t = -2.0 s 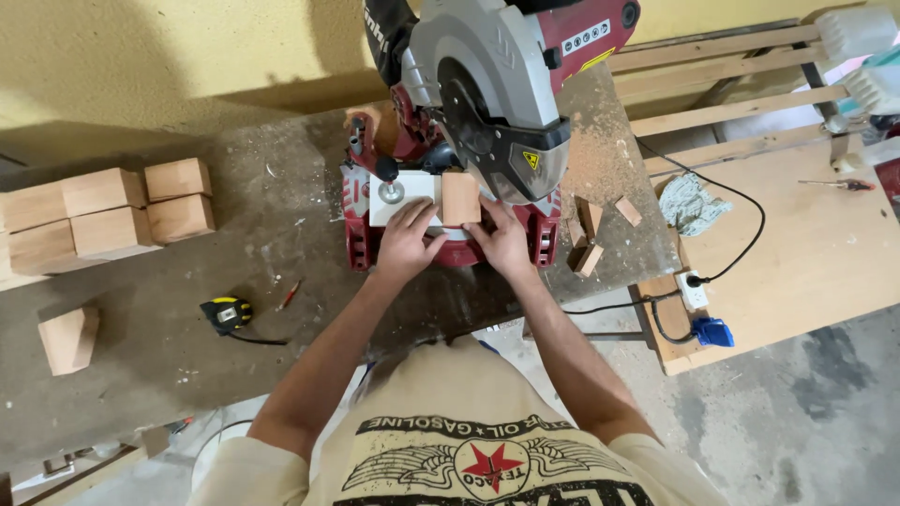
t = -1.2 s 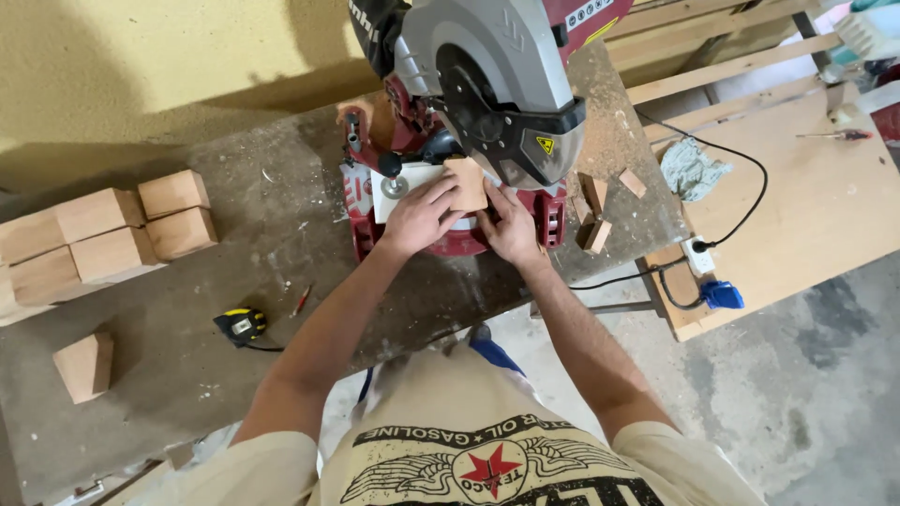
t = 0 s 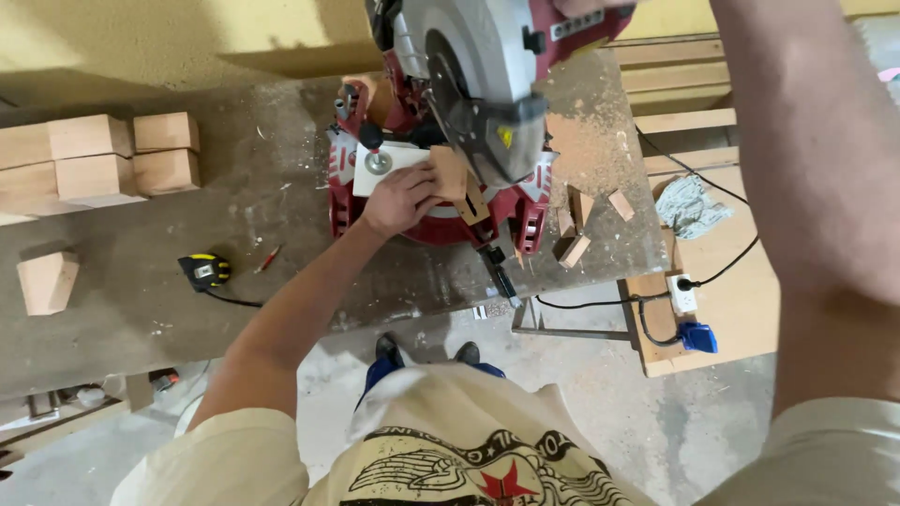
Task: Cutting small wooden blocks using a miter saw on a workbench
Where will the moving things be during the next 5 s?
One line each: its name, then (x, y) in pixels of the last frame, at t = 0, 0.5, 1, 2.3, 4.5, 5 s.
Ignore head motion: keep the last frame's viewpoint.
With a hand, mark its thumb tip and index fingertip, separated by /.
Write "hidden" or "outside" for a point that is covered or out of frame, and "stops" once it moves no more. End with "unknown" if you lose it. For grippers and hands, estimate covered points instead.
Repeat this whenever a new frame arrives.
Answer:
miter saw head with grey guard: (488, 98) (495, 133) (493, 128) (493, 138) hidden (470, 65)

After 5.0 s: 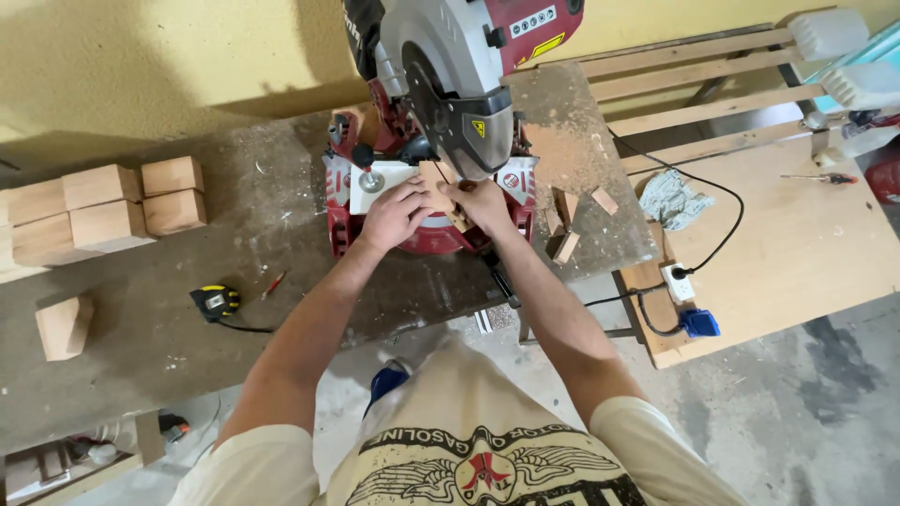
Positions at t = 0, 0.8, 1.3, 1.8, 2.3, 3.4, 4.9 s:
wooden block with angled cuts: (435, 187) (439, 189) (458, 254) (382, 272) (306, 302) (91, 321) (105, 331)
rectangular wooden block: (174, 212) (174, 212) (174, 212) (174, 212) (174, 212) (174, 212) (386, 250)
small wooden wedge offcut: (450, 176) (550, 210) stops
left hand: (436, 209)/(430, 198) (454, 201)/(432, 187) (448, 244)/(425, 226) (388, 265)/(377, 237) (326, 267)/(340, 272) (147, 322)/(95, 304) (358, 232)/(360, 220)
right hand: (446, 186)/(458, 194) (552, 214)/(560, 223) (502, 249)/(510, 245) (412, 294)/(426, 276) (339, 270)/(333, 256) (304, 307)/(301, 296) (383, 286)/(392, 252)

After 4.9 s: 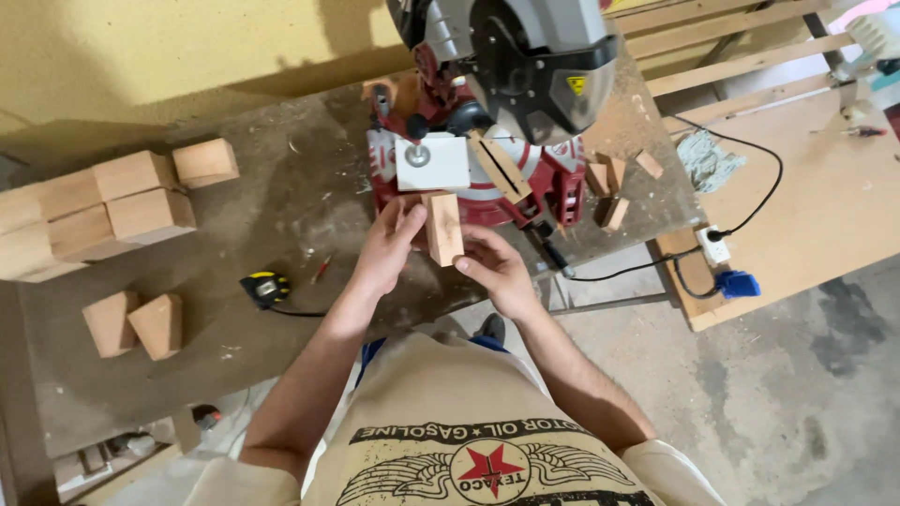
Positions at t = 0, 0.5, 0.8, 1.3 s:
rectangular wooden block: (443, 228) (503, 215) (496, 206) (503, 197)
left hand: (430, 209)/(424, 198) (502, 209)/(483, 183) (499, 201)/(475, 172) (489, 220)/(501, 213)
right hand: (458, 264)/(462, 229) (547, 234)/(532, 208) (548, 232)/(536, 201) (550, 212)/(525, 198)

